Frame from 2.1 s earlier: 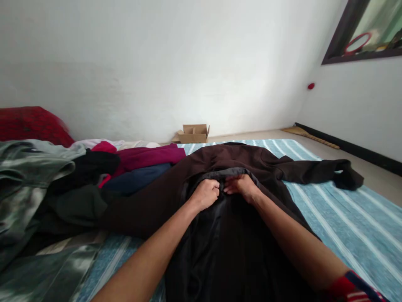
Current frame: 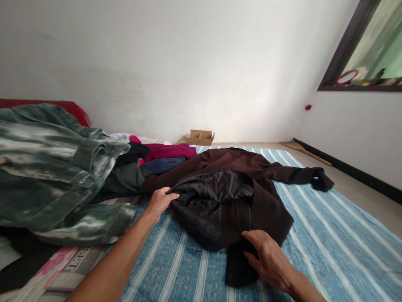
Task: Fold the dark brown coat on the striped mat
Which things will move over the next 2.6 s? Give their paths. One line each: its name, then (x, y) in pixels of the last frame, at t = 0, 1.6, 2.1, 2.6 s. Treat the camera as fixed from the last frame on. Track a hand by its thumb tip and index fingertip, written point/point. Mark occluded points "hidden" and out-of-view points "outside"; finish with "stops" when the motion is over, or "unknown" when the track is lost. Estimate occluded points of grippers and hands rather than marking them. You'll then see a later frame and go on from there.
dark brown coat: (225, 191) (228, 199) (230, 201) (230, 202)
right hand: (249, 253)/(241, 239) (348, 281)/(342, 284) (322, 283)/(304, 255) (300, 263)/(282, 249)

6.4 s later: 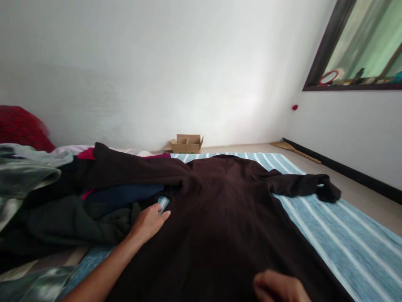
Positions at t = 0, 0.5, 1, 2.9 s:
dark brown coat: hidden (228, 230) (233, 241) (242, 251)

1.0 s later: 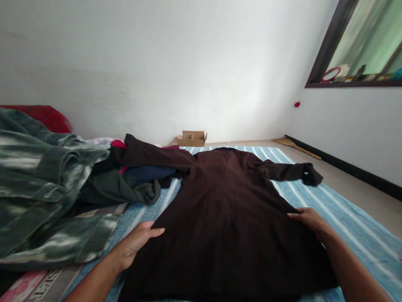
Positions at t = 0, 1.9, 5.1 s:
dark brown coat: (226, 203) (230, 201) (230, 195)
left hand: (170, 230)/(170, 229) (150, 254)/(146, 259) (206, 163)/(205, 163)
right hand: (287, 213)/(289, 218) (267, 298)/outside (219, 210)/(217, 201)

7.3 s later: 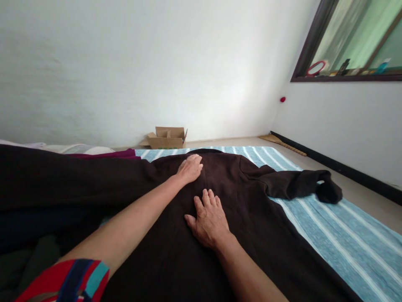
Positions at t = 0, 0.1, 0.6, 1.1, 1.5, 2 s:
left hand: (201, 166)/(201, 161) (208, 172)/(206, 166) (218, 177)/(214, 172) (181, 216)/(179, 201) (161, 261)/(159, 234) outside/(133, 269)
right hand: (186, 215)/(195, 197) (185, 215)/(195, 197) (186, 215)/(197, 196) (186, 220)/(203, 197) outside/(188, 250) outside

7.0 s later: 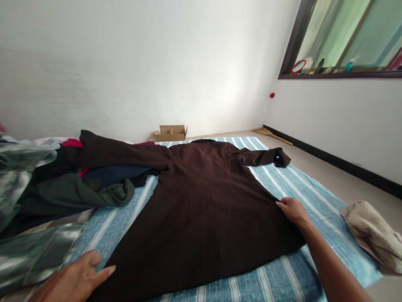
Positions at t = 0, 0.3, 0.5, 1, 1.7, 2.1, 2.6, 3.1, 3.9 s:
dark brown coat: (206, 200) (206, 200) (206, 198) (203, 194) (203, 186) (202, 188) (202, 186) stops
right hand: (277, 203)/(280, 211) (265, 193)/(271, 200) (247, 175)/(255, 182) (242, 170)/(247, 173) (242, 166)/(243, 168) (245, 161)/(246, 158) (248, 151)/(246, 149) (246, 154)/(249, 157) (241, 158)/(245, 162)

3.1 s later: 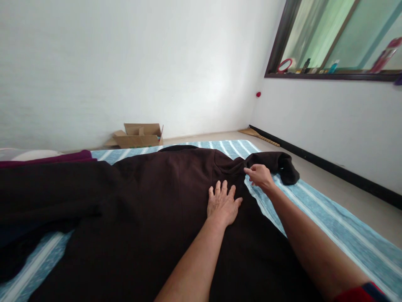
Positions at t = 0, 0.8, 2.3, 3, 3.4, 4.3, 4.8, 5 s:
dark brown coat: (177, 228) (178, 229) (176, 237) (180, 251) (177, 274) (187, 294) (189, 297) (189, 297)
left hand: (241, 198)/(234, 186) (245, 199)/(241, 187) (245, 193)/(243, 185) (254, 201)/(246, 190) (263, 213)/(250, 200) (315, 288)/(303, 266) outside outside
right hand: (244, 170)/(248, 174) (238, 177)/(245, 183) (255, 206)/(263, 212) (281, 240)/(293, 243) (319, 279)/(341, 290) (327, 301)/(310, 273) outside/(290, 272) outside/(280, 267)

